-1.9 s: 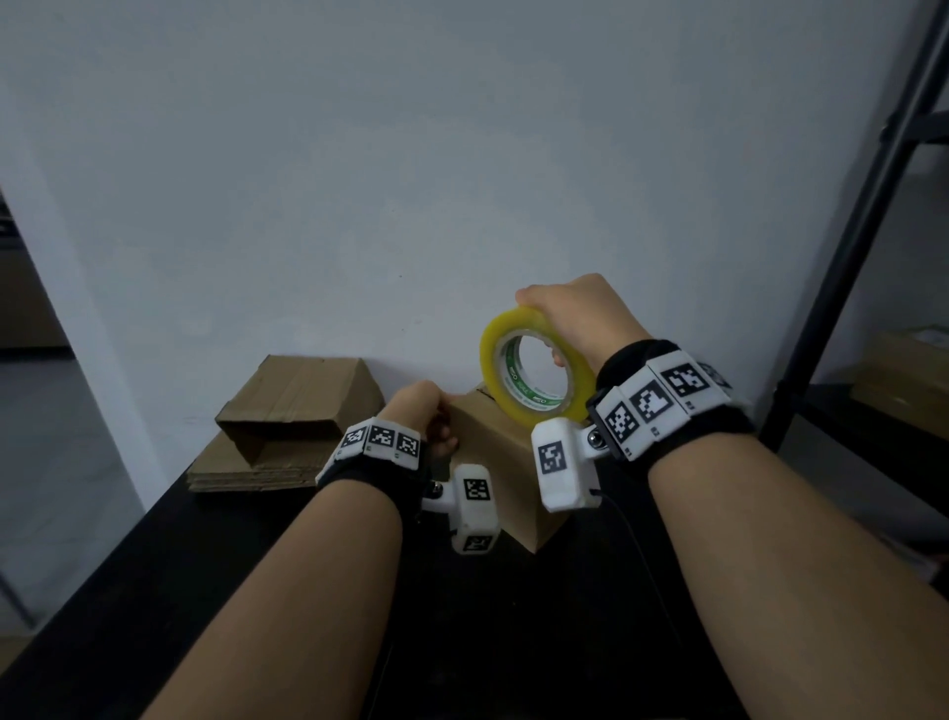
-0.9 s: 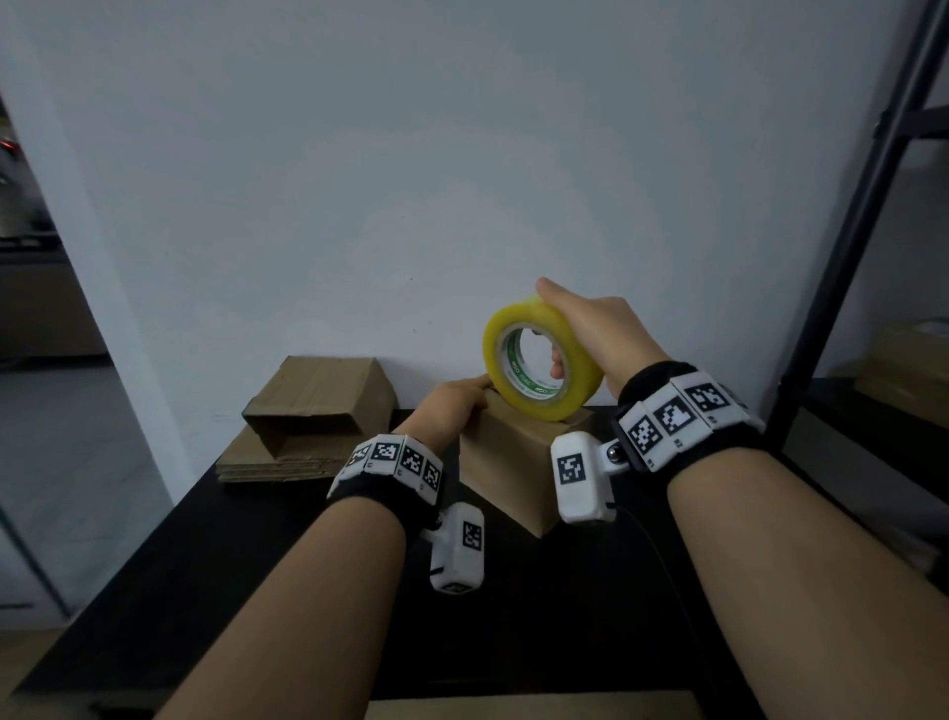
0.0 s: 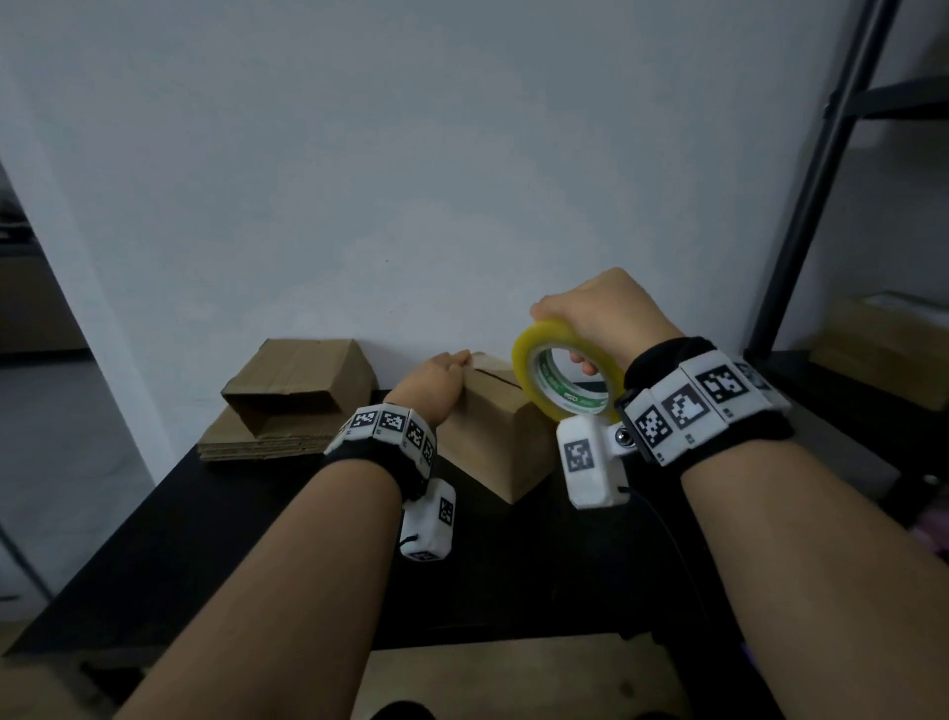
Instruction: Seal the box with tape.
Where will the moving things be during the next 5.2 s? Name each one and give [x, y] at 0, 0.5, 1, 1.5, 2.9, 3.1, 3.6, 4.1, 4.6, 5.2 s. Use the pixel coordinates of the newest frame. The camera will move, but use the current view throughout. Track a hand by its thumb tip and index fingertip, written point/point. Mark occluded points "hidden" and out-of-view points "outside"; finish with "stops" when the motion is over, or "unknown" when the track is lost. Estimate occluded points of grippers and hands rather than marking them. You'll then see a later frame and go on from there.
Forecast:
yellow tape roll: [566, 374] [609, 436] [588, 464] [582, 462] [579, 421] [580, 420] [591, 414] [587, 412] [600, 417] [605, 417]
small brown cardboard box: [497, 426] [499, 425] [496, 424] [499, 426] [474, 424] [475, 423] [472, 424] [467, 421] stops
left hand: [460, 369]/[457, 359] [445, 379]/[458, 345] [458, 370]/[469, 350] [516, 379]/[505, 396] [528, 372]/[512, 368] [523, 381]/[511, 375] [525, 377]/[496, 366] [521, 376]/[537, 372] [538, 386]/[544, 383] [540, 386]/[546, 380]
right hand: [538, 312]/[556, 331] [577, 376]/[593, 400] [556, 403]/[568, 427] [553, 402]/[564, 426] [556, 376]/[564, 390] [554, 376]/[560, 386] [552, 379]/[588, 387] [591, 369]/[603, 364] [650, 385]/[643, 380] [646, 461]/[671, 457]

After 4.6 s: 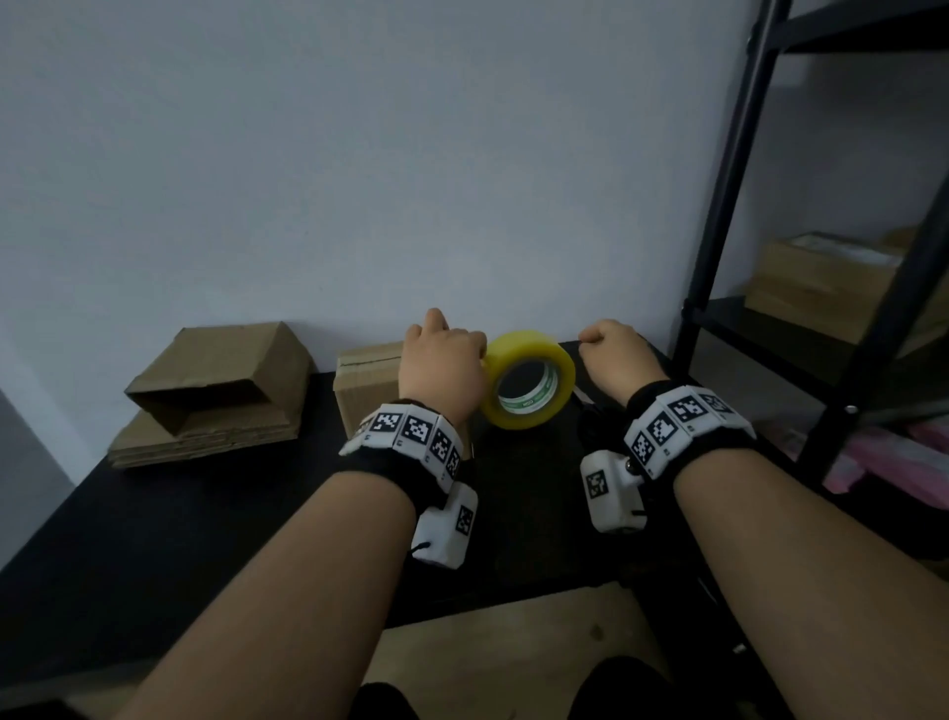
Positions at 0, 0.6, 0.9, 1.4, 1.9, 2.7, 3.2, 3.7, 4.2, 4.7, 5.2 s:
black-handled scissors: [590, 407] [591, 406] [595, 401] [560, 330] [531, 371] [490, 384] [497, 385] [502, 385] [512, 381] [514, 379] [485, 386]
left hand: [473, 354]/[481, 350] [475, 353]/[483, 347] [478, 352]/[482, 348] [445, 334]/[461, 326] [440, 351]/[450, 338] [441, 353]/[452, 339] [442, 353]/[453, 339] [447, 353]/[454, 351] [454, 351]/[451, 346] [452, 354]/[455, 342] [449, 356]/[463, 354]
right hand: [588, 343]/[582, 338] [590, 419]/[614, 413] [590, 408]/[615, 414] [547, 366]/[557, 365] [519, 320]/[513, 420] [478, 342]/[475, 415] [482, 348]/[500, 396] [484, 352]/[500, 396] [500, 348]/[521, 397] [502, 347]/[523, 395] [466, 347]/[477, 409]

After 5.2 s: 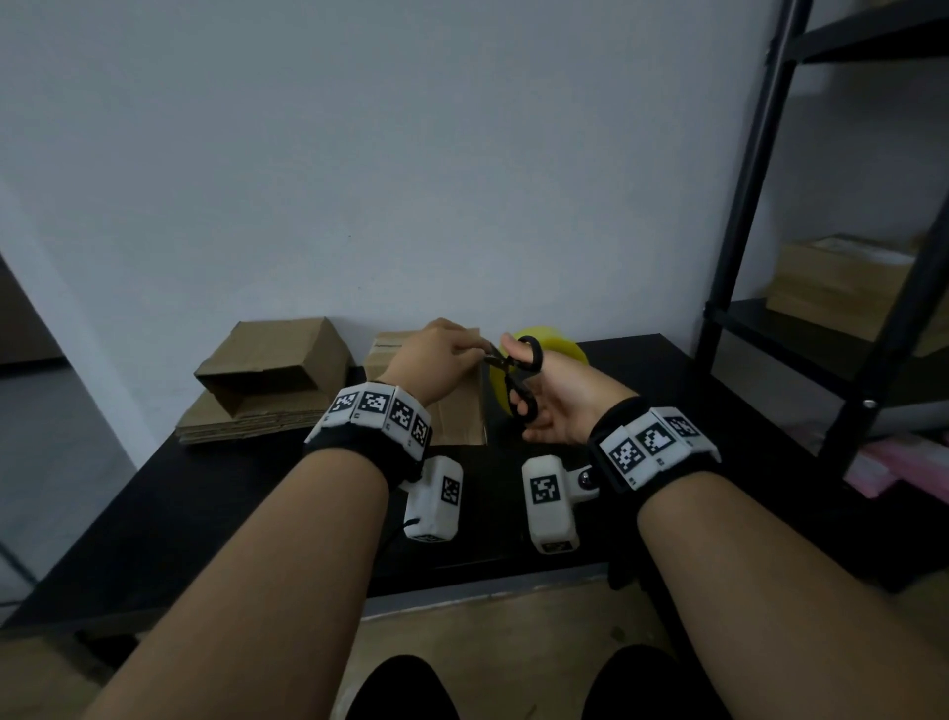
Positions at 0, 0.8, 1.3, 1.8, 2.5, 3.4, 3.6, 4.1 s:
yellow tape roll: [540, 370] [540, 370] [563, 368] [566, 368] [558, 369] stops
black-handled scissors: [513, 370] [555, 353] [577, 349] [589, 344] [614, 273] [615, 405] stops
left hand: [480, 346]/[492, 346] [502, 358]/[494, 359] [538, 369]/[506, 353] stops
right hand: [497, 335]/[505, 392] [543, 327]/[554, 368] [566, 321]/[581, 367] [593, 310]/[596, 364] [628, 240]/[615, 296] [605, 407]/[646, 408] [617, 416]/[640, 408] [579, 346]/[560, 309]

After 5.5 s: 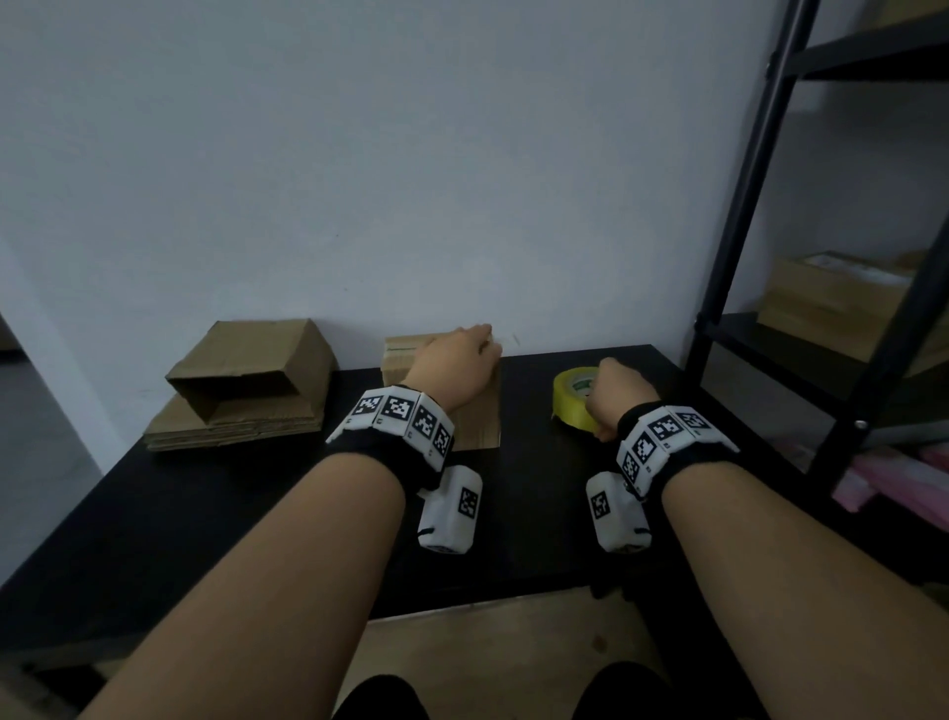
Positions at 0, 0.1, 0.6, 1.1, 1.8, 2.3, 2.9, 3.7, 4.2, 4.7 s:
yellow tape roll: [586, 399] [586, 399] [605, 393] stops
small brown cardboard box: [445, 392] [445, 392] [450, 393] [451, 392] [451, 393] [449, 369] [451, 401] [548, 303] [612, 314] [616, 325]
left hand: [496, 343]/[488, 337] [481, 339]/[484, 321] [445, 341]/[449, 327] [438, 357]/[448, 334] [406, 343]/[383, 333] [407, 352]/[412, 341] [411, 383]/[405, 401] [516, 308]/[506, 290] [596, 299]/[587, 322] [600, 308]/[603, 320]
right hand: [596, 409]/[612, 373] [591, 392]/[600, 378] [507, 336]/[512, 334] [500, 362]/[502, 372] [488, 333]/[498, 360] [490, 344]/[496, 368] [489, 373]/[497, 392] [595, 308]/[596, 285] [660, 318]/[659, 301] [650, 333]/[648, 329]

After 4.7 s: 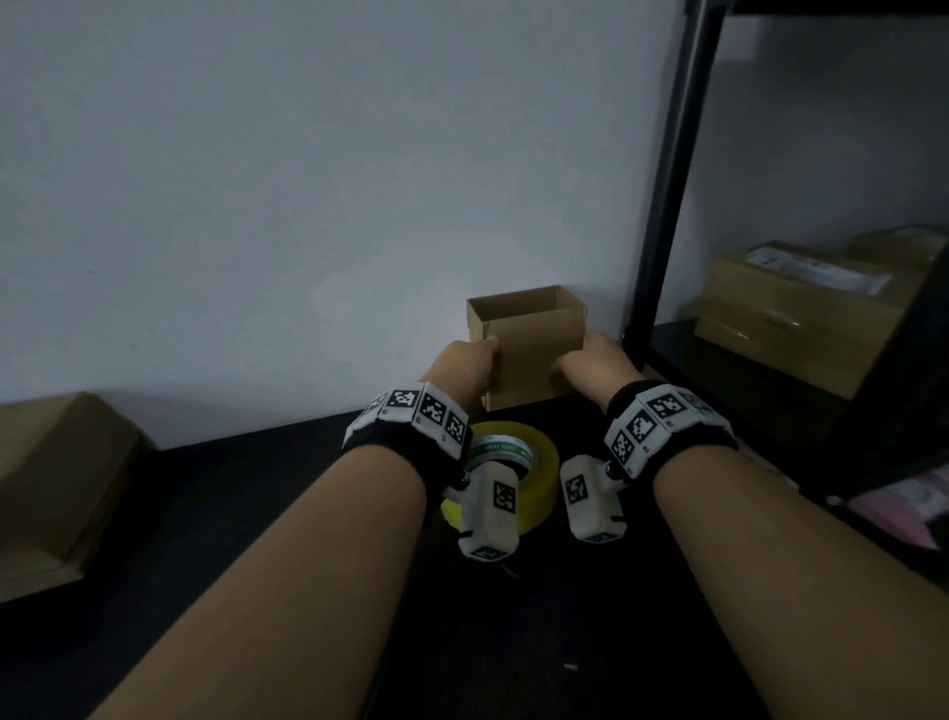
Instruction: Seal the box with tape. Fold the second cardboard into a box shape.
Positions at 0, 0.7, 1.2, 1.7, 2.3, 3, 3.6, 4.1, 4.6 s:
folding brown cardboard box blank: [59, 482] [59, 482] [59, 482] [23, 466] [36, 445] [240, 432] [258, 464] [286, 458] [296, 458]
left hand: [495, 340]/[497, 360] [272, 374]/[289, 358] outside outside outside [36, 476]/[22, 458] [59, 419]/[93, 440] [65, 430]/[91, 392] [95, 442]/[125, 387]
right hand: [563, 366]/[563, 357] [392, 346]/[413, 301] [77, 438]/[136, 394] outside/[56, 500] [12, 485]/[93, 446] [239, 494]/[274, 441] [272, 385]/[319, 382] [292, 381]/[274, 416] [302, 382]/[307, 388]

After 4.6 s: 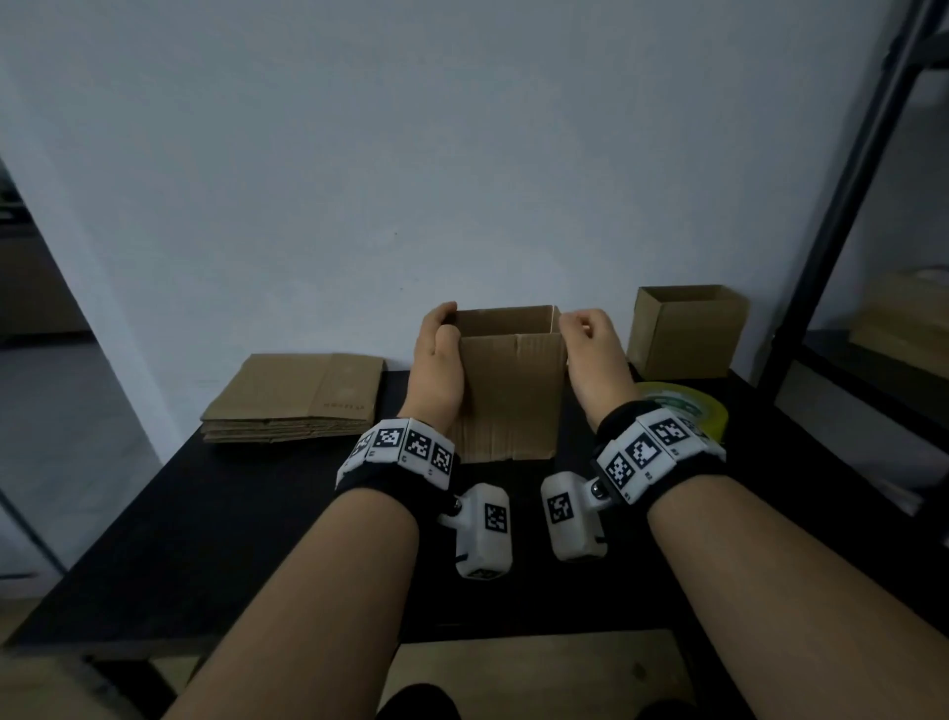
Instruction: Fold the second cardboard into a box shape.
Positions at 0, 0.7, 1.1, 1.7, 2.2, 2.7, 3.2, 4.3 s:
left hand: [447, 329]/[452, 302] [447, 329]/[451, 301] [450, 316]/[445, 298] [468, 354]/[440, 321] [480, 362]/[454, 385] [469, 343]/[451, 347] [466, 347]/[442, 315] [464, 328]/[462, 334]
right hand: [569, 311]/[559, 320] [565, 310]/[550, 353] [557, 319]/[549, 358] [557, 319]/[548, 359] [555, 320]/[551, 363] [541, 338]/[543, 360] [537, 347]/[547, 324] [532, 337]/[528, 346]

